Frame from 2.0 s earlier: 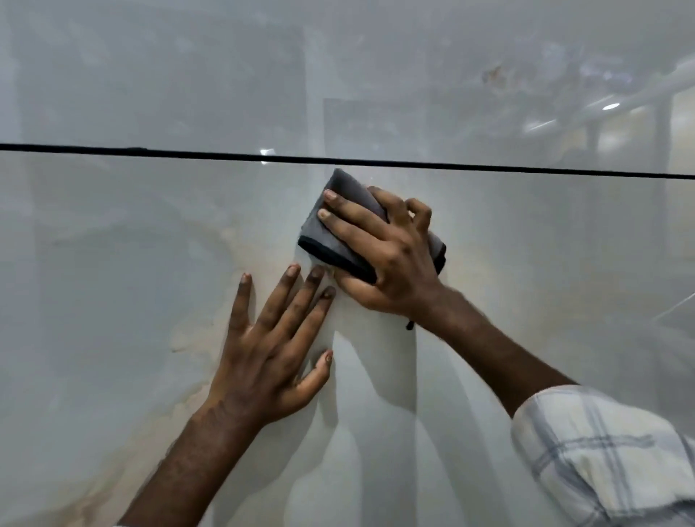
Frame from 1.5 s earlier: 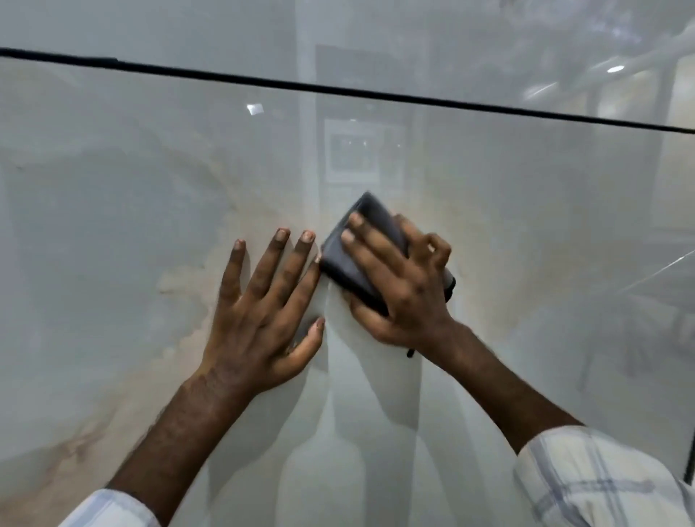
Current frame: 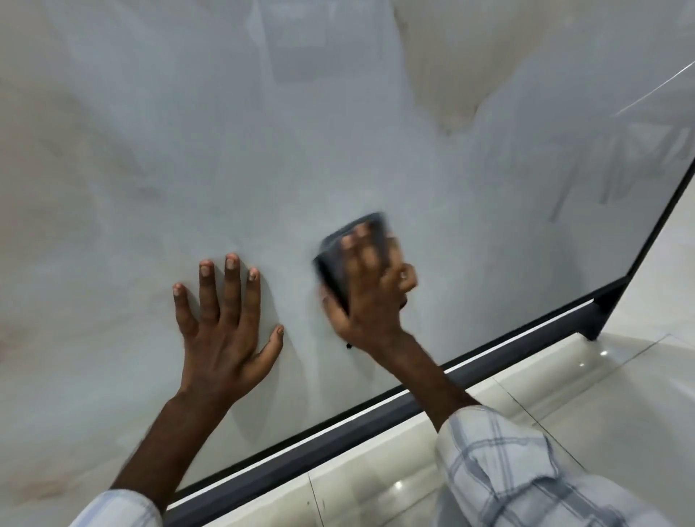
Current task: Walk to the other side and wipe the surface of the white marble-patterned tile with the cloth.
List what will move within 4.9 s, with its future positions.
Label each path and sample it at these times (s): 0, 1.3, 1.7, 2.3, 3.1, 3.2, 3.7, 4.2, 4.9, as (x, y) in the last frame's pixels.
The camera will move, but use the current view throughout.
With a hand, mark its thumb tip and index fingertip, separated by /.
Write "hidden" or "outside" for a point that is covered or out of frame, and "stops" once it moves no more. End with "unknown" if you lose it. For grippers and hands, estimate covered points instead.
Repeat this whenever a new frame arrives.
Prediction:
folded gray cloth with black trim: (357, 261) (396, 363) (372, 350) (322, 323) (299, 382) (258, 352) (287, 434) (218, 339) (217, 300)
left hand: (275, 316)/(243, 262) (280, 315)/(242, 270) (281, 319)/(236, 274) (195, 377)/(182, 330) (195, 378)/(184, 347) (189, 376)/(181, 348) (173, 384)/(168, 351) (136, 369)/(90, 327) (103, 363)/(82, 312)
right hand: (323, 284)/(344, 234) (406, 336)/(429, 349) unknown

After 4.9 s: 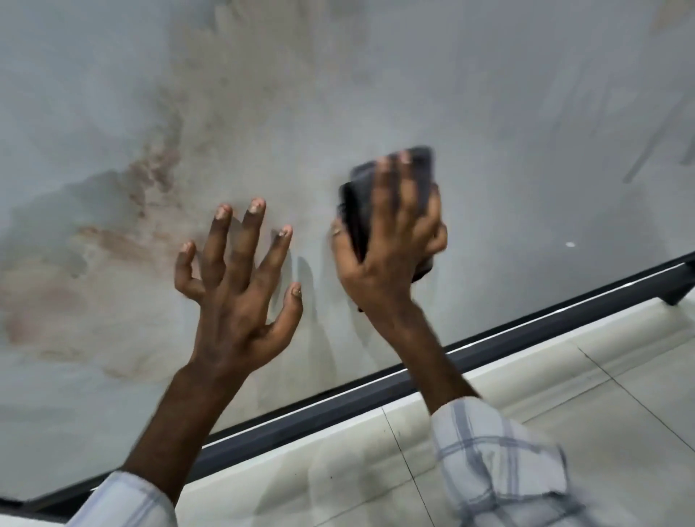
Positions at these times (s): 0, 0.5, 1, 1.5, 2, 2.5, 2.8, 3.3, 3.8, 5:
folded gray cloth with black trim: (388, 212) (384, 136) outside outside outside outside outside outside outside outside
left hand: (286, 265)/(275, 211) (248, 140)/(209, 33) outside unknown
right hand: (338, 228)/(360, 176) (340, 162)/(333, 89) outside unknown

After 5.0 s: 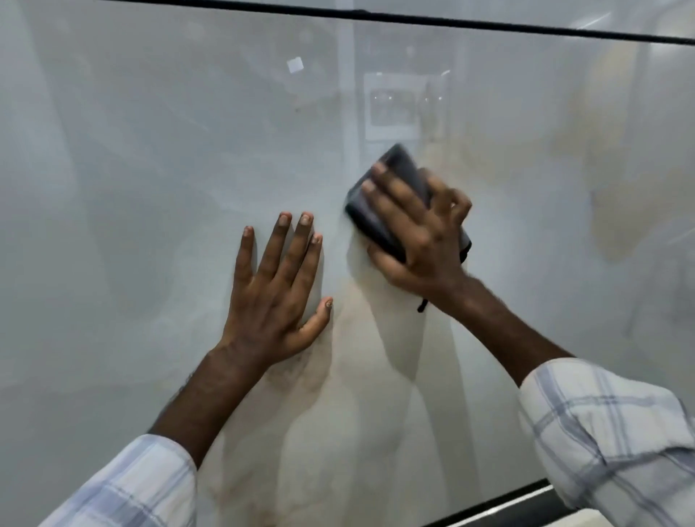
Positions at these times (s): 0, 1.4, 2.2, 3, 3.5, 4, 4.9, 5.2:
folded gray cloth with black trim: (403, 208) (429, 330) (424, 413) (395, 428) (394, 512) (385, 463) (328, 475) outside
left hand: (321, 291)/(307, 229) (329, 405)/(320, 354) (326, 447)/(323, 400) (323, 453)/(322, 404) (319, 457)/(314, 408) (244, 461)/(231, 414) stops
right hand: (374, 231)/(376, 184) (385, 341)/(407, 305) (419, 385)/(458, 384) (374, 421)/(420, 401) (427, 495)/(436, 508) (368, 441)/(410, 437) (301, 461)/(353, 445) (346, 509)/(379, 515)

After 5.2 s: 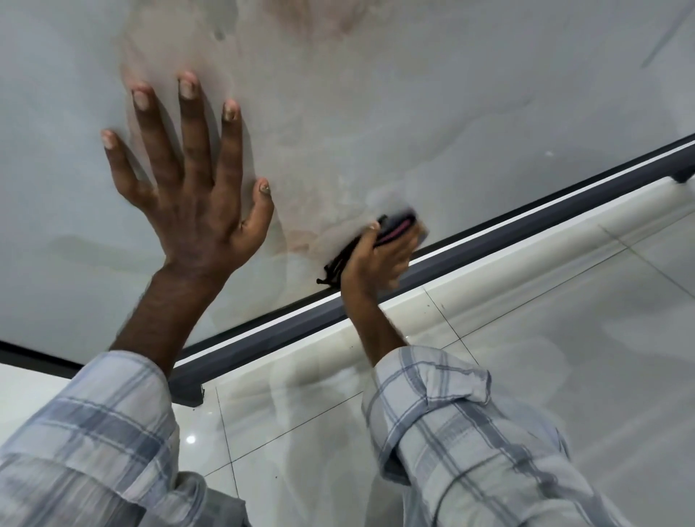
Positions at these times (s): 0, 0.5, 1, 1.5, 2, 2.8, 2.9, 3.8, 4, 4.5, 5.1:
folded gray cloth with black trim: (375, 244) (343, 127) (357, 51) outside outside hidden hidden hidden hidden hidden hidden
left hand: (249, 170)/(208, 101) (225, 32)/outside outside unknown
right hand: (377, 227)/(407, 231) (296, 151)/(316, 64) (323, 88)/outside outside unknown

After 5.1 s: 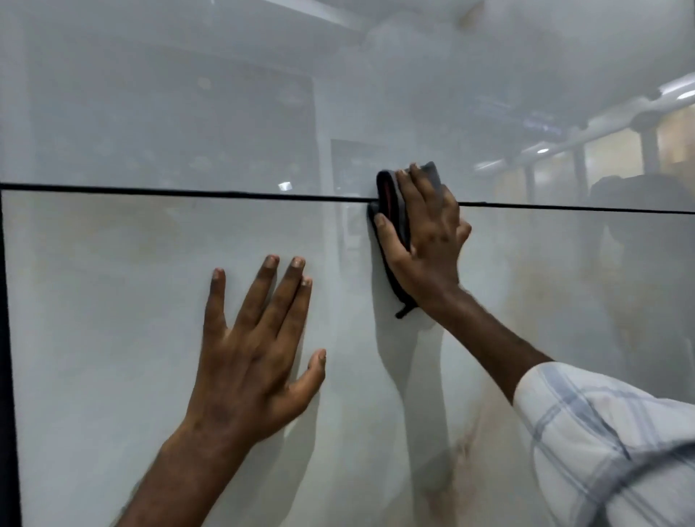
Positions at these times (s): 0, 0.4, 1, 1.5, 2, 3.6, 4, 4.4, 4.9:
folded gray cloth with black trim: (410, 228) (423, 249) (401, 342) (413, 433) outside hidden hidden hidden outside
left hand: (310, 345)/(294, 274) (309, 352)/(292, 282) (324, 425)/(318, 354) (328, 474)/(323, 405) outside/(335, 499) outside outside unknown
right hand: (383, 215)/(406, 172) (392, 241)/(412, 198) (369, 360)/(372, 309) (389, 451)/(390, 399) outside/(412, 505) unknown

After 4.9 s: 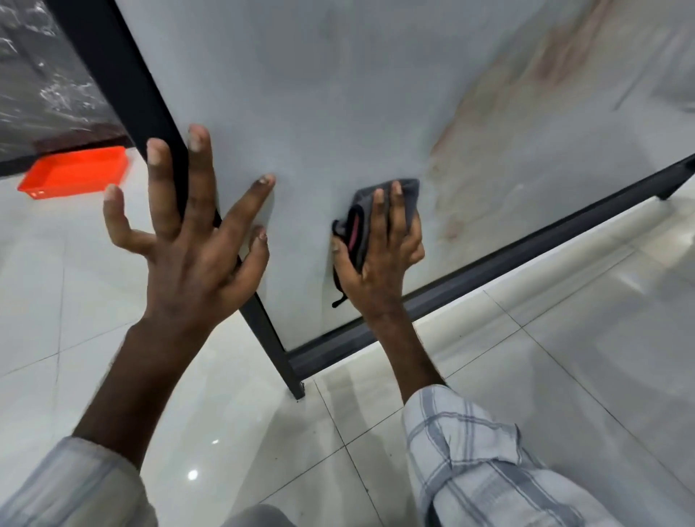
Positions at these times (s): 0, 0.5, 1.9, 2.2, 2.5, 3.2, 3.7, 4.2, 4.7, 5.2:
folded gray cloth with black trim: (377, 228) (350, 289) (410, 226) (348, 188) (371, 115) outside outside hidden hidden hidden
left hand: (247, 218)/(247, 163) (241, 240)/(197, 187) (172, 91)/(33, 23) (150, 57)/outside unknown
right hand: (344, 236)/(394, 195) (362, 267)/(394, 273) (415, 198)/(463, 190) (301, 178)/(374, 135) (314, 145)/(318, 65) (342, 1)/outside outside unknown

